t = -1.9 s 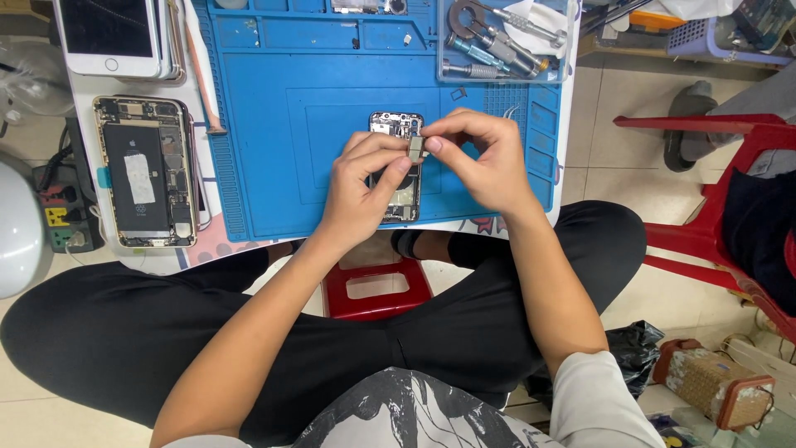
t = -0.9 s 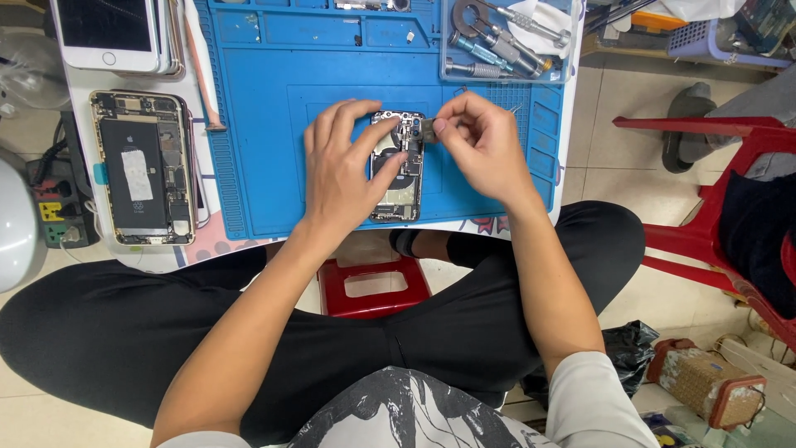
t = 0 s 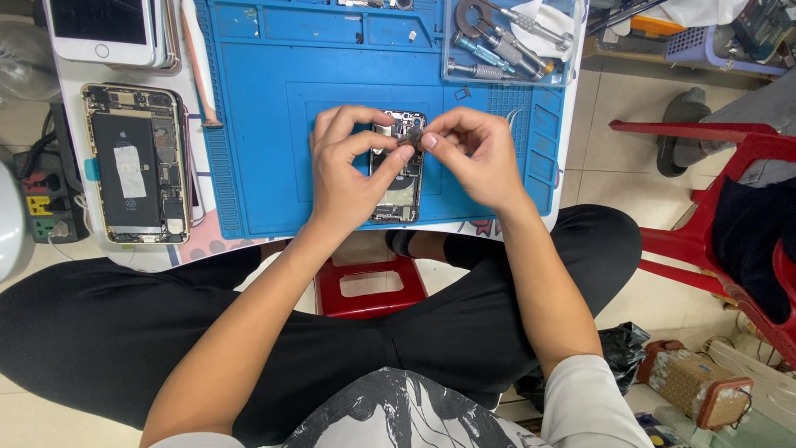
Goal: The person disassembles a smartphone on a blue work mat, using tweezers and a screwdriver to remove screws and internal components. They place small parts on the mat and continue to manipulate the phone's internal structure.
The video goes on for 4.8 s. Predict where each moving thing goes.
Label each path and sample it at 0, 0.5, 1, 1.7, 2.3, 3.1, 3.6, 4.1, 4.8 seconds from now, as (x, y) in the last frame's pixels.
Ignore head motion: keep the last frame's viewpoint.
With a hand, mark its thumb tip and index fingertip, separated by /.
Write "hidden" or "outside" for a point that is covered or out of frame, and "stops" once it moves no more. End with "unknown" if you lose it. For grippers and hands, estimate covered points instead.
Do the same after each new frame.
left hand: (411, 149)/(399, 154) (399, 155)/(390, 135) (399, 155)/(393, 138) (399, 154)/(401, 126) (401, 156)/(403, 124) (400, 155)/(403, 123) (398, 155)/(404, 124) (400, 154)/(403, 129) (385, 163)/(391, 129)
right hand: (423, 137)/(421, 133) (431, 111)/(428, 121) (427, 114)/(427, 125) (419, 121)/(425, 114) (465, 101)/(458, 107) (428, 119)/(422, 121) (423, 119)/(424, 121) (418, 123)/(423, 111) (418, 135)/(422, 111)

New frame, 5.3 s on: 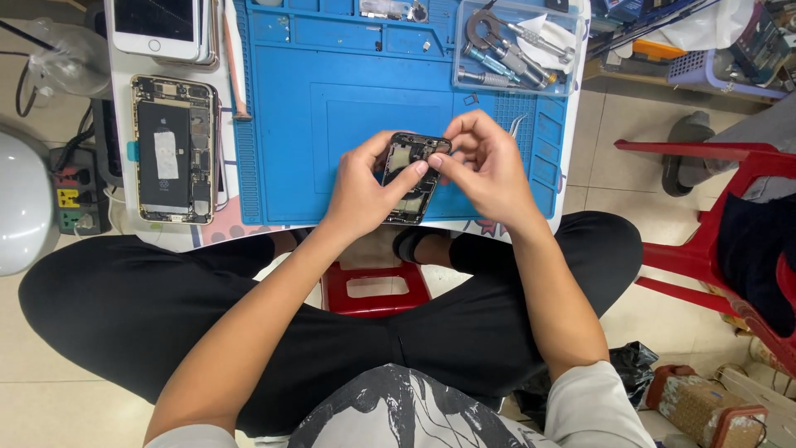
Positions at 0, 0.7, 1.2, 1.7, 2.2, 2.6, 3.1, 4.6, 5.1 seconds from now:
opened smartphone chassis: (409, 178) (395, 186) (388, 189) (396, 191) (396, 195) stops
small phone camera module: (439, 151) (426, 161) (418, 164) (423, 161) (419, 161) (411, 157) (415, 157) hidden (420, 163)
left hand: (427, 168)/(421, 140) (414, 164)/(416, 164) (405, 164)/(408, 164) (411, 174)/(413, 167) (411, 172)/(408, 169) (400, 171)/(395, 167) (403, 171)/(400, 169) (415, 173)/(415, 173) (413, 172)/(413, 166)
right hand: (434, 159)/(445, 137) (423, 170)/(418, 149) (418, 175)/(415, 149) (426, 166)/(423, 148) (433, 157)/(423, 146) (422, 172)/(417, 148) (421, 170)/(420, 146) (420, 165)/(420, 162) (419, 165)/(417, 151)

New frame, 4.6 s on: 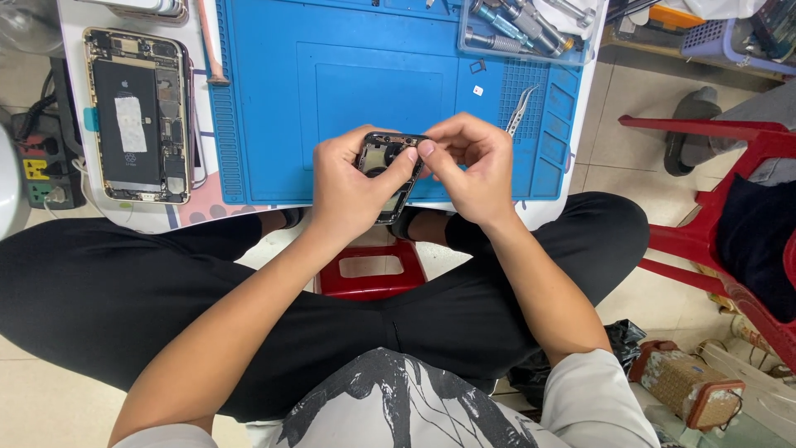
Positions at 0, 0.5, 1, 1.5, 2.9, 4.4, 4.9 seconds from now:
opened smartphone chassis: (391, 175) (388, 176) (377, 167) (368, 156) (373, 128) (380, 121) (377, 121)
small phone camera module: hidden (420, 139) (402, 124) (384, 105) (385, 78) (402, 79) (402, 79)
silver precision screwdriver: (530, 17) (530, 17) (530, 17) (530, 17) (530, 17) (602, 63) (548, 110)
left hand: (414, 151)/(414, 151) (413, 149)/(413, 143) (396, 135)/(392, 118) (387, 129)/(368, 96) (388, 129)/(369, 92) (382, 130)/(355, 63) (371, 137)/(350, 73)
right hand: (420, 142)/(420, 138) (419, 142)/(417, 125) (416, 141)/(410, 113) (400, 161)/(397, 147) (480, 120)/(476, 123) (620, 49)/(616, 58) (540, 99)/(537, 105)

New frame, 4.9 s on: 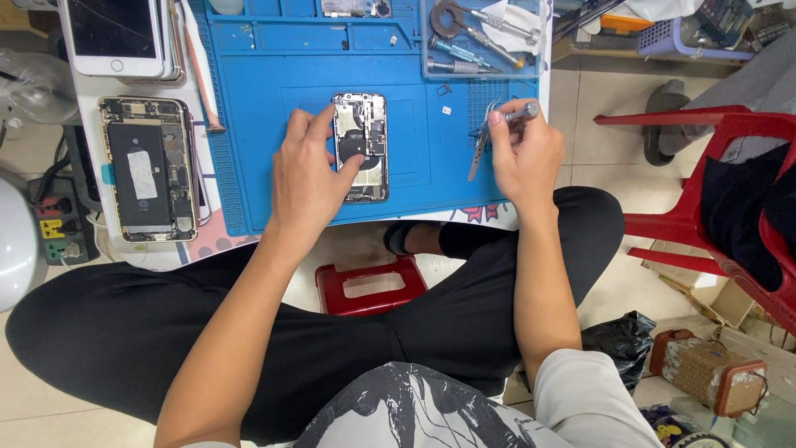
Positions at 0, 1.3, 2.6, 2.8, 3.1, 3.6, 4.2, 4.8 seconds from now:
curved metal tweezers: (479, 147) (479, 147) (479, 147) (479, 147) (479, 147) (479, 147) (479, 147) (502, 135)
silver precision screwdriver: (507, 121) (473, 127) (490, 117) (493, 112) (513, 50) (476, 38) (489, 43) (489, 43)
left hand: (356, 163)/(331, 110) (368, 153)/(339, 108) (383, 160)/(375, 128) (384, 161)/(375, 129) (365, 177)/(349, 134) (369, 190)/(352, 140) (370, 209)/(354, 151) (386, 195)/(349, 121)
right hand: (501, 112)/(500, 117) (459, 126)/(460, 125) (482, 113)/(479, 112) (482, 105)/(482, 110) (511, 50)/(515, 41) (484, 48)/(482, 39) (513, 119)/(487, 111) (504, 136)/(504, 130)

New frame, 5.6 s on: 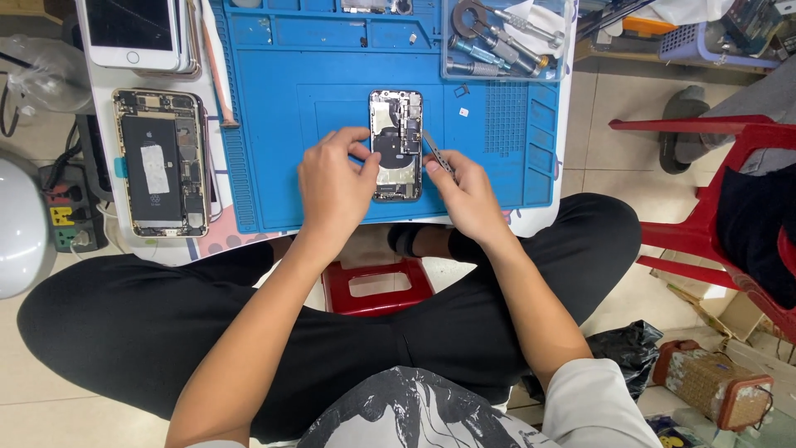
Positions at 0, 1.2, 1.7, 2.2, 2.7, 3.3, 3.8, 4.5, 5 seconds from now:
opened smartphone chassis: (396, 146) (415, 141) (400, 153) (403, 154) (405, 154) (395, 162) (389, 155) (390, 152) (385, 148)
small phone camera module: (414, 107) (439, 99) (419, 107) (425, 110) (427, 113) (416, 121) (402, 111) stops
curved metal tweezers: (439, 157) (455, 157) (442, 164) (435, 165) (431, 159) (417, 167) (428, 170) (429, 161) (515, 126)
left hand: (373, 157)/(367, 135) (418, 167)/(418, 162) (411, 152)/(417, 159) (395, 147)/(407, 133) (390, 147)/(402, 134) (385, 145)/(394, 138) (381, 137)/(391, 131) (367, 153)/(361, 135) (361, 155)/(357, 130)
right hand: (432, 163)/(423, 164) (424, 161)/(420, 164) (419, 172)/(414, 173) (421, 174)/(414, 171) (420, 171)/(409, 166) (414, 177)/(404, 173) (413, 176)/(416, 189) (419, 167)/(427, 190) (500, 134)/(478, 150)

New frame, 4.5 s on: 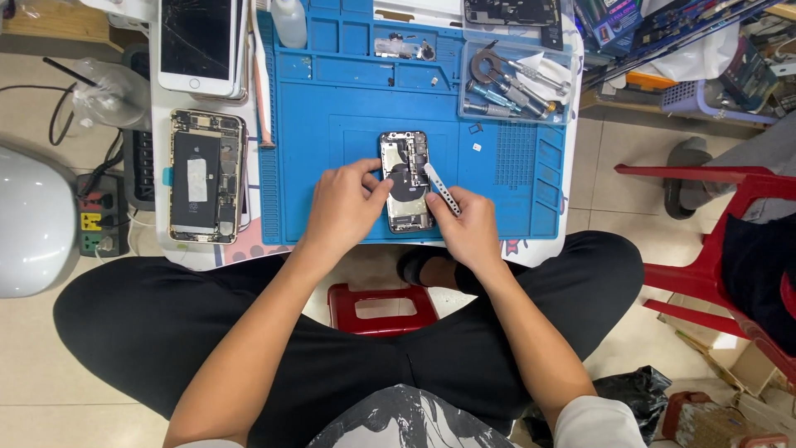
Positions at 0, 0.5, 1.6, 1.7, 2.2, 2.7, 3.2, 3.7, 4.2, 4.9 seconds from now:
curved metal tweezers: (443, 190) (518, 166) (498, 191) (499, 192) (500, 180) (505, 176) (505, 177) (504, 177) (503, 177) (455, 199)
left hand: (386, 181)/(382, 165) (380, 182)/(379, 160) (410, 200)/(411, 169) (410, 200)/(411, 169) (410, 201)/(412, 169) (411, 201)/(412, 171) (411, 201)/(413, 170) (412, 202)/(413, 170) (412, 201)/(413, 170) (414, 189)/(415, 168)
right hand: (432, 197)/(438, 219) (508, 171)/(488, 185) (476, 177)/(468, 178) (477, 177)/(468, 178) (483, 171)/(483, 167) (487, 164)/(487, 168) (486, 166)/(484, 169) (484, 166)/(482, 168) (485, 165)/(482, 167) (433, 180)/(432, 183)

